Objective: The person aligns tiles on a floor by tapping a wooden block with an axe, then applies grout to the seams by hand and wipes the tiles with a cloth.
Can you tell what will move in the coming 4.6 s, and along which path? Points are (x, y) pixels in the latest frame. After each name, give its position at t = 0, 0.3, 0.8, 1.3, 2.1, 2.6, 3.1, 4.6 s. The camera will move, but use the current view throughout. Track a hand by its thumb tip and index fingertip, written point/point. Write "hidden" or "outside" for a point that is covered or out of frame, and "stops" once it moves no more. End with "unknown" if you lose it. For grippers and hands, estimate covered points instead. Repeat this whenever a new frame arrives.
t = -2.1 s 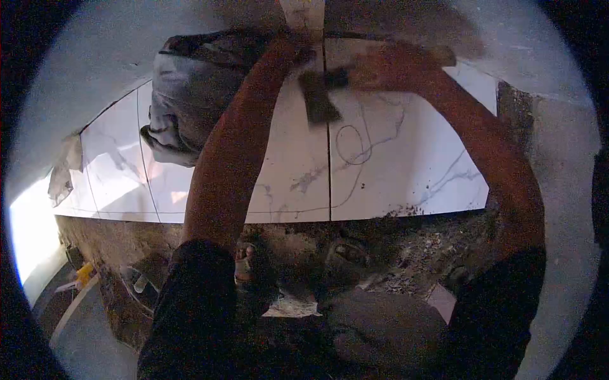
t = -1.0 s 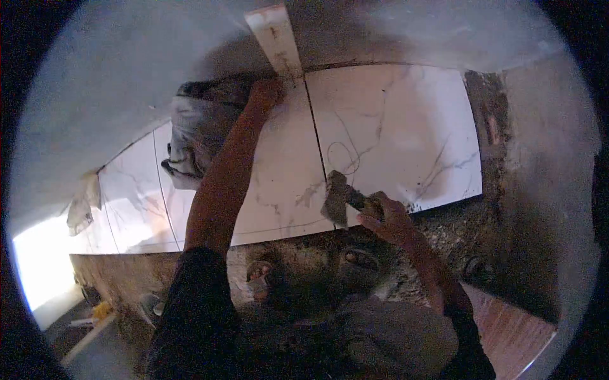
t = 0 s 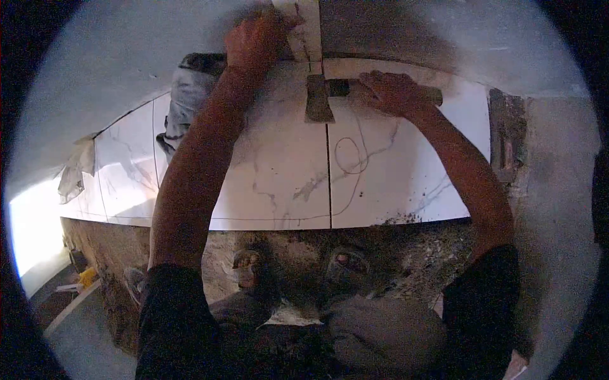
axe with wooden handle: (360, 89) (354, 97) (350, 78) (352, 103) (345, 110) (372, 153) (417, 141) (408, 134)
left hand: (286, 46)/(292, 23) (288, 50)/(293, 24) (288, 35)/(285, 26) (292, 43)/(294, 22) (294, 30)/(282, 22) (298, 23)/(280, 22) (332, 80)/(330, 63) (316, 78)/(305, 74)
right hand: (361, 97)/(364, 76) (363, 107)/(353, 82) (361, 87)/(354, 64) (365, 110)/(353, 86) (348, 122)/(344, 95) (372, 155)/(366, 164) (419, 135)/(407, 138) (399, 134)/(403, 135)

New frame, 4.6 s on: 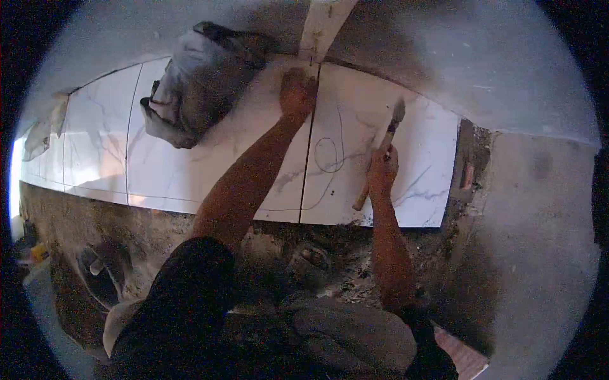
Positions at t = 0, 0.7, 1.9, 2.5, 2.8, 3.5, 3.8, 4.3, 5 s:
axe with wooden handle: (385, 144) (354, 109) (329, 103) (328, 102) (328, 102) (361, 123) (395, 192) (408, 186) (344, 223)
left hand: (311, 78)/(301, 72) (297, 66)/(290, 61) (298, 73)/(295, 59) (301, 68)/(300, 57) (301, 66)/(299, 51) (291, 73)/(288, 63) (298, 66)/(291, 56) (292, 57)/(289, 54) outside/(293, 1)
right hand: (377, 143)/(380, 144) (346, 111)/(364, 103) (323, 100)/(342, 82) (322, 99)/(345, 79) (324, 100)/(345, 80) (359, 119)/(377, 105) (389, 193)/(399, 183) (395, 198)/(398, 183) (330, 234)/(343, 217)

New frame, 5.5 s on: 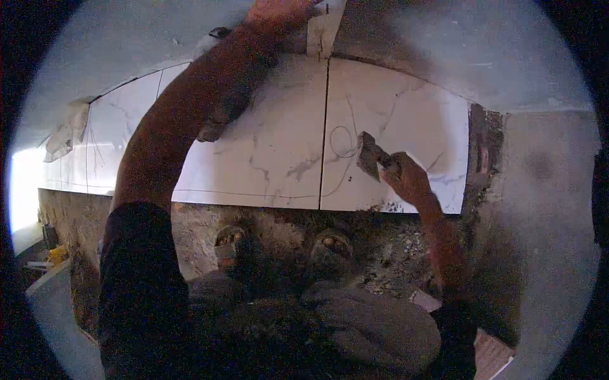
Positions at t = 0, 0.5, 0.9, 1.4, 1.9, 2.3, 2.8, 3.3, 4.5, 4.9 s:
axe with wooden handle: (383, 160) (361, 94) (356, 84) (351, 98) (358, 67) (353, 81) (356, 69) (347, 82) (439, 176) (439, 169)
right hand: (387, 170)/(393, 157) (364, 104)/(361, 81) (353, 90)/(354, 71) (354, 103)/(351, 86) (359, 100)/(350, 85) (354, 86)/(355, 76) (353, 94)/(346, 75) (356, 83)/(355, 69) (431, 177)/(444, 177) (428, 168)/(442, 171)

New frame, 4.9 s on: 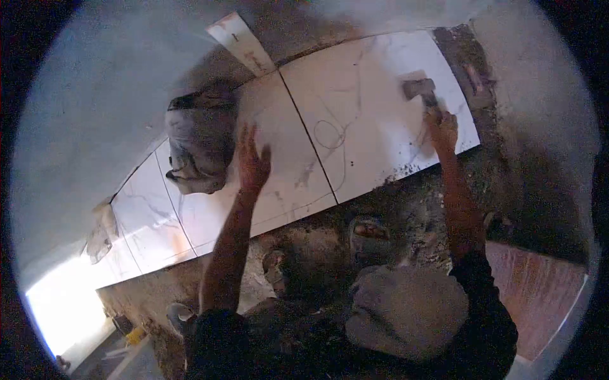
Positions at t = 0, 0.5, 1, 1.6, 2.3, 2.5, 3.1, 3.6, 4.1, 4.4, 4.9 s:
left hand: (267, 143)/(253, 122) (278, 165)/(269, 147) (277, 165)/(269, 147) (278, 164)/(269, 147) (267, 80)/(267, 77) (266, 71)/(265, 67) (253, 73)/(255, 68) (257, 71)/(256, 73) (258, 81)/(253, 78) (265, 83)/(255, 77) (260, 83)/(252, 79)
right hand: (422, 115)/(438, 111) (276, 69)/(287, 60) (274, 61)/(275, 64) (273, 60)/(279, 57) (283, 66)/(283, 62) (287, 69)/(278, 59) (279, 63)/(272, 56) (278, 70)/(277, 63) (271, 73)/(273, 69) (272, 75)/(275, 74) (275, 61)/(281, 63)

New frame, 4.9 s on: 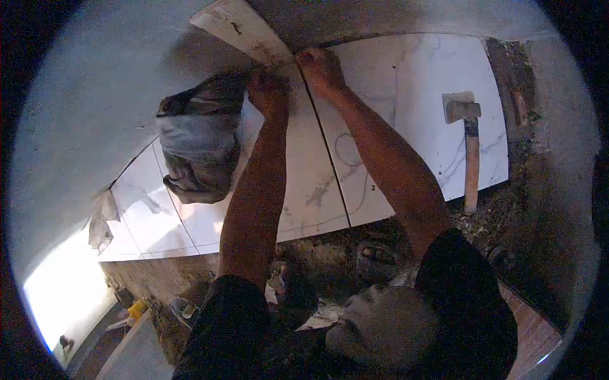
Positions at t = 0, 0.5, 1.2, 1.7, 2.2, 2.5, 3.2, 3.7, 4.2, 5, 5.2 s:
thin dark string: (357, 166) (356, 168) (352, 173) (349, 167) (358, 159) (360, 159) (363, 194) stops
left hand: (273, 71)/(263, 65) (284, 69)/(275, 64) (279, 70)/(269, 71) (277, 110)/(275, 103) (277, 152)/(275, 143) (280, 149)/(282, 139) (310, 71)/(304, 63) (308, 79)/(300, 73) (315, 96)/(311, 83) (268, 68)/(263, 62) (266, 67)/(262, 62)
right hand: (294, 51)/(301, 51) (299, 50)/(305, 52) (296, 52)/(303, 51) (298, 48)/(309, 43) (306, 59)/(312, 57) (318, 84)/(322, 84) (351, 143)/(349, 144) (342, 101)/(346, 91) (298, 54)/(301, 52) stops

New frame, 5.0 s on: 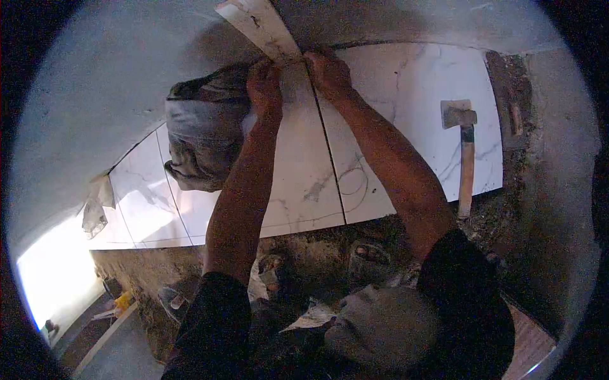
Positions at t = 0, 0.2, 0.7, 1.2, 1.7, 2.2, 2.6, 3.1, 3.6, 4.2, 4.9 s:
left hand: (278, 65)/(273, 59) (276, 63)/(272, 59) (278, 60)/(274, 64) (277, 62)/(271, 60) (281, 67)/(275, 67) (282, 64)/(274, 63) (281, 66)/(274, 63) (277, 78)/(270, 70) (285, 75)/(279, 64) (278, 67)/(272, 66) (276, 66)/(269, 63)
right hand: (308, 59)/(306, 50) (310, 58)/(308, 51) (305, 64)/(302, 47) (305, 65)/(304, 48) (303, 63)/(307, 52) (302, 55)/(308, 54) (299, 57)/(306, 57) (304, 56)/(310, 56) (298, 73)/(305, 68) (300, 53)/(307, 52) (308, 51)/(312, 47)

